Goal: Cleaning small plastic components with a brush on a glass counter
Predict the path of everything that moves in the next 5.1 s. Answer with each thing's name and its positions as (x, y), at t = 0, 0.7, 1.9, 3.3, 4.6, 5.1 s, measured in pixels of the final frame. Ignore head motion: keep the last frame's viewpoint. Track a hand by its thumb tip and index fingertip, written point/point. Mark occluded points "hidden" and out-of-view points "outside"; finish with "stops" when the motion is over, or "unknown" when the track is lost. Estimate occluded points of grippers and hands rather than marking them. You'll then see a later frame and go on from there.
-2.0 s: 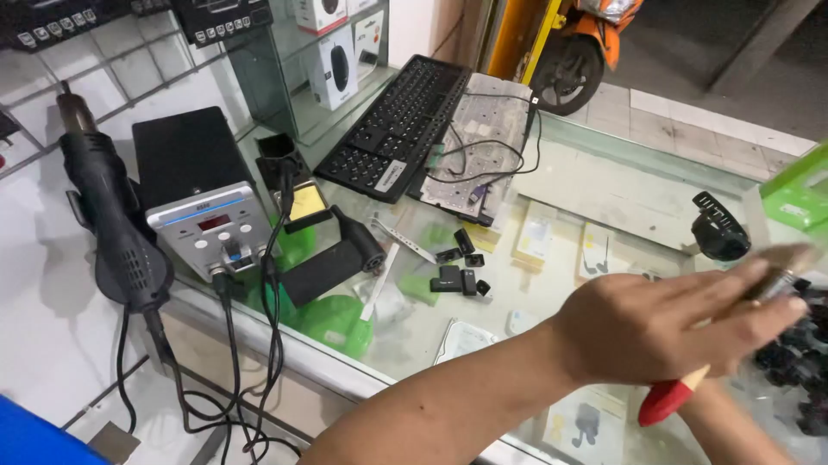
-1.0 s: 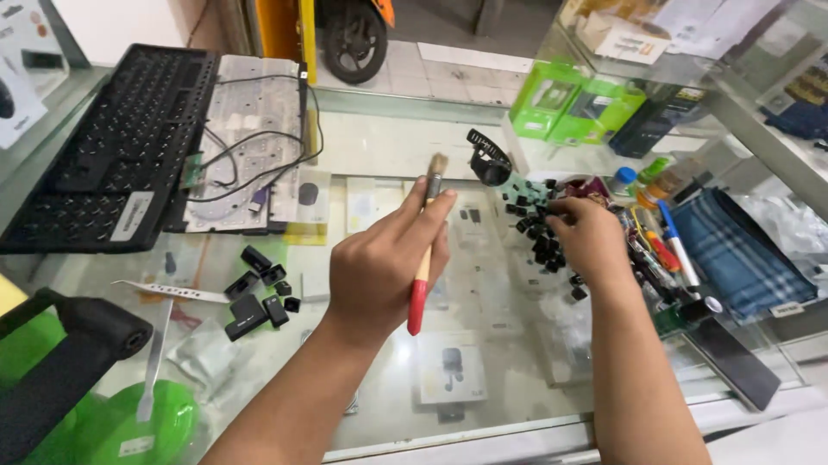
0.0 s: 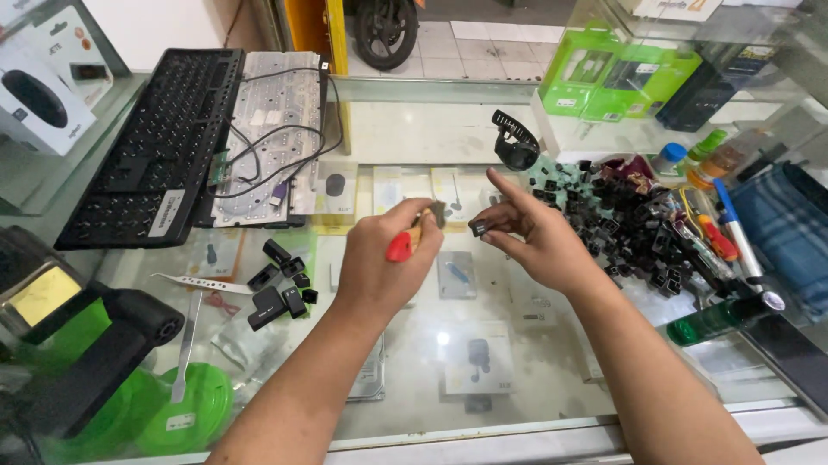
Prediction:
wooden brush with red-tipped handle: (415, 234) (429, 244) (428, 236) (430, 234) (437, 243) (453, 258)
small black keycap: (479, 227) (482, 231) (492, 222) (488, 222) (494, 217) (495, 224)
left hand: (431, 223)/(438, 212) (444, 232)/(461, 217) (444, 221)/(457, 202) (447, 220)/(461, 197) (465, 234)/(478, 206) (478, 244)/(492, 217)
right hand: (490, 238)/(491, 172) (488, 233)/(472, 215) (495, 226)/(482, 214) (498, 219)/(476, 209) (501, 228)/(504, 215) (496, 234)/(499, 215)

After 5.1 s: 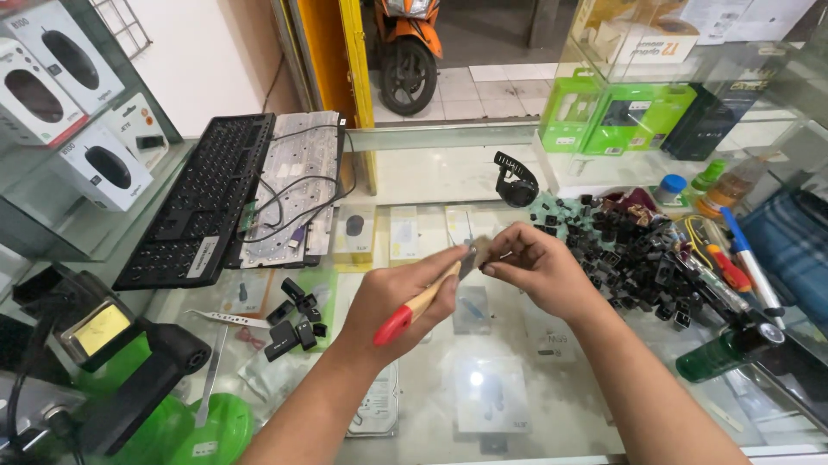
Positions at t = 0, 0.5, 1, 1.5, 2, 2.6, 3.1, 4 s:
wooden brush with red-tipped handle: (432, 292) (425, 289) (412, 279) (414, 280) (404, 271) (444, 309) (411, 269) (440, 294)
small black keycap: (485, 260) (478, 261) (494, 244) (485, 255) (467, 281) (302, 300) hidden hidden
small black keycap: hidden hidden hidden hidden hidden hidden (600, 223) (490, 257)
left hand: (453, 279)/(468, 255) (438, 282)/(456, 281) (429, 262)/(444, 238) (435, 263)/(449, 235) (422, 251)/(403, 219) (455, 281)/(454, 265) (432, 254)/(434, 228) (459, 289)/(471, 258)
right hand: (487, 269)/(488, 252) (485, 270)/(490, 245) (505, 241)/(485, 231) (496, 252)/(486, 245) (474, 283)/(465, 274) (318, 302)/(301, 281) (603, 238)/(603, 221) (493, 257)/(483, 239)

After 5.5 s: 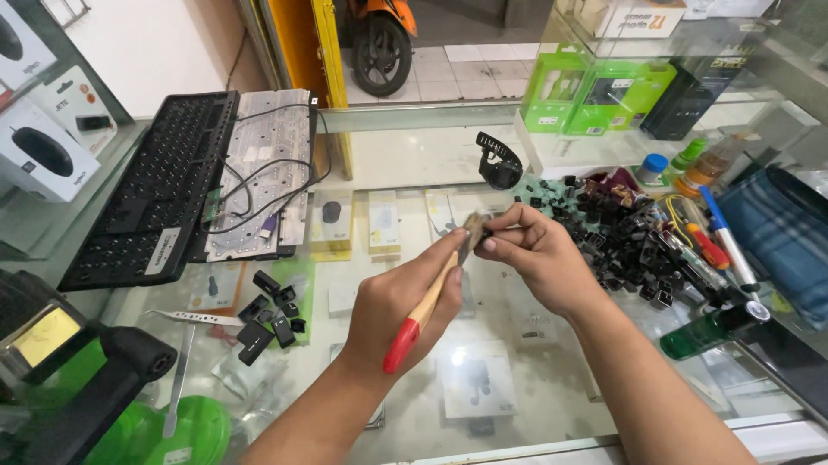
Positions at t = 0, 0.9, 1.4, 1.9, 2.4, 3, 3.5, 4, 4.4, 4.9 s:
wooden brush with red-tipped handle: (435, 292) (444, 296) (442, 290) (441, 292) (427, 297) (441, 294) (426, 283) (415, 270) (430, 281) (439, 317)
small black keycap: (484, 234) (479, 247) (480, 234) (482, 239) (490, 238) (481, 238) (466, 253) (474, 247) (487, 253) hidden
left hand: (451, 271)/(464, 240) (459, 281)/(465, 245) (462, 281)/(473, 251) (465, 278)/(469, 236) (449, 274)/(453, 235) (459, 279)/(471, 246) (442, 271)/(457, 250) (427, 260)/(443, 240) (450, 270)/(462, 248) (441, 284)/(465, 266)
right hand: (490, 244)/(489, 231) (481, 247)/(480, 241) (481, 238)/(482, 235) (484, 238)/(478, 234) (496, 236)/(479, 232) (482, 244)/(481, 230) (475, 254)/(459, 238) (478, 246)/(457, 230) (483, 249)/(460, 234) (363, 286)/(353, 281)

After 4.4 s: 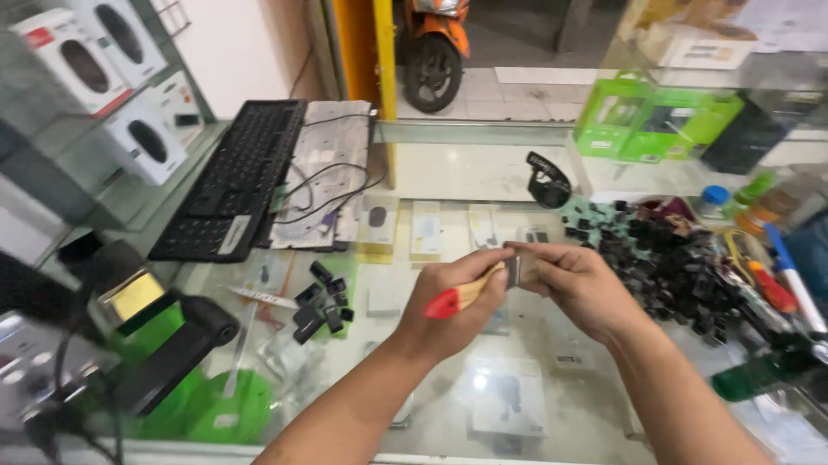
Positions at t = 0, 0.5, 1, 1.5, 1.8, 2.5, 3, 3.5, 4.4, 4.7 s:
wooden brush with red-tipped handle: (479, 284) (489, 315) (467, 280) (463, 283) (471, 288) (482, 296) (482, 297) (478, 292) (471, 293) (469, 288)
small black keycap: hidden hidden hidden hidden (590, 234) (536, 256) (530, 259) (536, 251) (524, 254) (526, 261)
left hand: (499, 275)/(511, 256) (493, 285)/(519, 270) (478, 254)/(492, 236) (480, 262)/(496, 237) (492, 270)/(506, 245) (503, 280)/(524, 256) (504, 287)/(523, 269) (492, 280)/(514, 262) (493, 281)/(517, 267) (493, 275)/(514, 260)
right hand: (528, 262)/(506, 245) (407, 286)/(398, 280) (490, 257)/(486, 230) (594, 252)/(599, 241) (591, 237)/(589, 231) (538, 254)/(523, 239) (535, 257)/(520, 243) (539, 252)/(536, 243) (535, 262)/(532, 248) (531, 265)/(529, 251)

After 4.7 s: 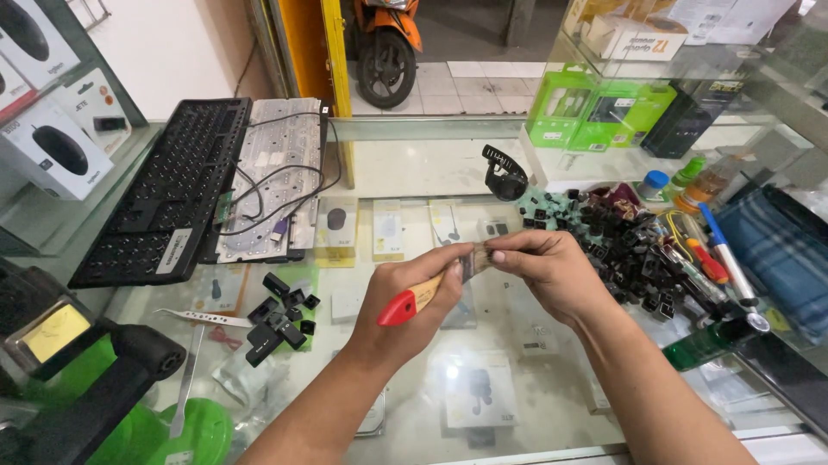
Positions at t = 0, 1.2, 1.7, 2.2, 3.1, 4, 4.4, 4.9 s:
wooden brush with red-tipped handle: (433, 287) (412, 269) (432, 280) (415, 265) (418, 274) (422, 270) (422, 283) (402, 278)
left hand: (456, 272)/(477, 254) (431, 253)/(446, 228) (452, 271)/(468, 251) (431, 250)/(449, 238) (445, 260)/(460, 239) (434, 259)/(448, 235) (430, 249)/(439, 224) (415, 248)/(426, 215)
right hand: (494, 257)/(491, 243) (492, 255)/(486, 237) (487, 266)/(500, 196) (488, 272)/(515, 199) (499, 252)/(497, 226) (500, 258)/(495, 215) (491, 307)/(490, 299) (505, 224)/(497, 209)

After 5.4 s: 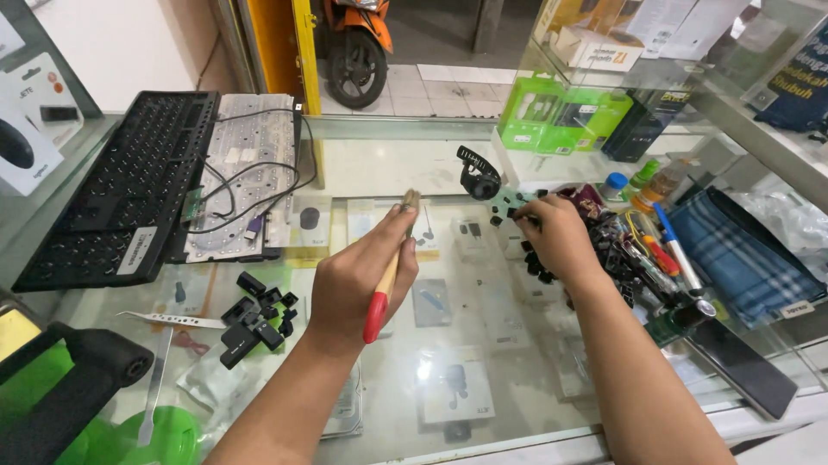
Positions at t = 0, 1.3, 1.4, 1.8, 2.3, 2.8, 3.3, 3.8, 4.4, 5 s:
wooden brush with red-tipped handle: (391, 269) (431, 295) (431, 296) (427, 289) (390, 264) (373, 250) (388, 259) (387, 260) (400, 266) (413, 274)
small black keycap: (516, 214) (462, 243) (450, 250) (457, 244) (452, 250) (455, 234) (453, 244) (456, 243) (456, 240) (462, 247)
left hand: (411, 241)/(419, 211) (448, 271)/(468, 249) (444, 287)/(452, 282) (443, 282)/(455, 271) (407, 247)/(422, 232) (389, 235)/(401, 215) (405, 245)/(418, 228) (401, 246)/(418, 230) (412, 256)/(426, 243) (427, 261)/(443, 242)
right hand: (522, 223)/(519, 216) (454, 245)/(453, 248) (460, 243)/(455, 244) (461, 244)/(455, 243) (458, 250)/(455, 211) (466, 237)/(452, 224) (461, 244)/(450, 234) (462, 238)/(449, 213) (464, 236)/(454, 236) (458, 234)/(463, 250)

